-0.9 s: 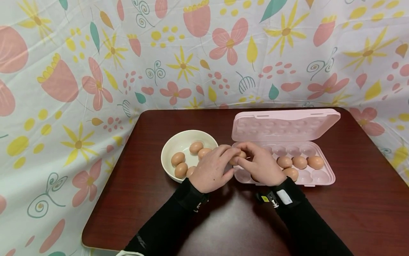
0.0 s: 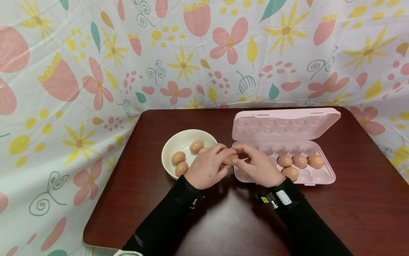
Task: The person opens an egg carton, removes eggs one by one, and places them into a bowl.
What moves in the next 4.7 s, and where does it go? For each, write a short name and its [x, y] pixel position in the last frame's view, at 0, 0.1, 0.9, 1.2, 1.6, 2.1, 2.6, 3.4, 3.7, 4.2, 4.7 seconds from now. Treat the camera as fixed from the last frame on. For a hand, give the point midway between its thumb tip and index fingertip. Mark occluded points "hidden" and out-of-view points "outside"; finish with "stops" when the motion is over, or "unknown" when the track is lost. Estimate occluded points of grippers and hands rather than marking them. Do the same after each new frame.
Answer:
brown egg: [231, 159] [229, 159] [209, 154] [201, 153] [196, 156] [193, 158] [196, 161] [194, 161] [194, 160] [193, 159] [192, 157]
left hand: [238, 159] [237, 159] [217, 154] [210, 154] [204, 155] [201, 157] [204, 159] [204, 159] [208, 157] [218, 156] [240, 162]
right hand: [237, 155] [237, 156] [243, 157] [242, 157] [242, 157] [242, 157] [243, 156] [245, 157] [247, 157] [253, 156] [262, 165]

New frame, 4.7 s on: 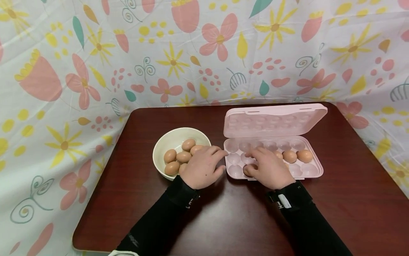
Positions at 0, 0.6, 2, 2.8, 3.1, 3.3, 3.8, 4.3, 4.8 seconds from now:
brown egg: [249, 170] [250, 169] [244, 162] [232, 164] [231, 164] [231, 164] [228, 165] [222, 163] [195, 154]
left hand: [232, 160] [242, 168] [240, 168] [241, 166] [241, 165] [241, 164] [238, 164] [231, 162] [204, 154]
right hand: [253, 162] [254, 166] [246, 159] [239, 159] [239, 159] [238, 159] [236, 160] [231, 158] [240, 153]

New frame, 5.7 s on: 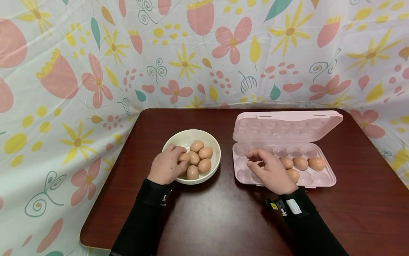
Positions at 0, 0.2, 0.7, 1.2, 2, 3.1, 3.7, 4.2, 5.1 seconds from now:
left hand: [191, 157] [191, 158] [191, 157] [193, 159] [197, 160] [239, 167] [252, 179] [257, 180] [255, 179]
right hand: [254, 159] [253, 160] [253, 161] [253, 162] [252, 163] [265, 165] [288, 166] [293, 173] [293, 173]

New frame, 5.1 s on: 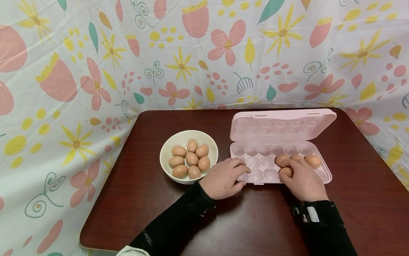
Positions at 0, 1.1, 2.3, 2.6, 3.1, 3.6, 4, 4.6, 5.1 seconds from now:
brown egg: [286, 173] [270, 169] [253, 173] [251, 174] [247, 175] [242, 173] [234, 168] [212, 162] [203, 164]
left hand: [252, 177] [254, 176] [261, 176] [261, 175] [257, 176] [252, 174] [244, 168] [221, 162] [210, 162]
right hand: [289, 171] [273, 165] [258, 168] [257, 169] [255, 171] [256, 169] [260, 169] stops

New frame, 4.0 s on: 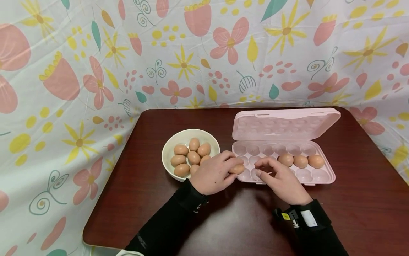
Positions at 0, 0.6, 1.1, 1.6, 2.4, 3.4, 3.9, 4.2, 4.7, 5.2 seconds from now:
brown egg: [236, 168] [214, 161] [205, 163] [205, 166] stops
left hand: [246, 168] [223, 161] [212, 161] [216, 164] [216, 162] [245, 167] [251, 171] [251, 172] stops
right hand: [262, 169] [265, 167] [264, 167] [263, 167] [264, 168] [276, 159] [283, 157] [283, 158] [286, 160] [285, 161]

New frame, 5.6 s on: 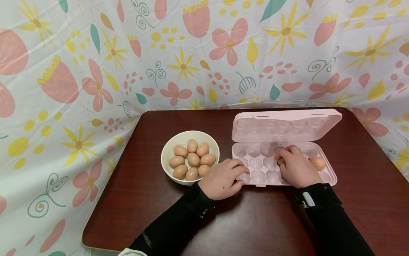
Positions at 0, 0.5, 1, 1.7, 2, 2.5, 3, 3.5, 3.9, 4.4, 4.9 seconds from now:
brown egg: [282, 160] [280, 157] [271, 160] [255, 167] [251, 170] [249, 171] [246, 171] [240, 167] [227, 161] [198, 158] [186, 162]
left hand: [251, 177] [252, 178] [253, 176] [257, 171] [257, 172] [258, 173] [256, 171] [249, 168] [235, 162] [207, 156] [196, 160]
right hand: [285, 160] [282, 159] [273, 161] [261, 164] [257, 165] [255, 167] [253, 167] [250, 165] [252, 165] stops

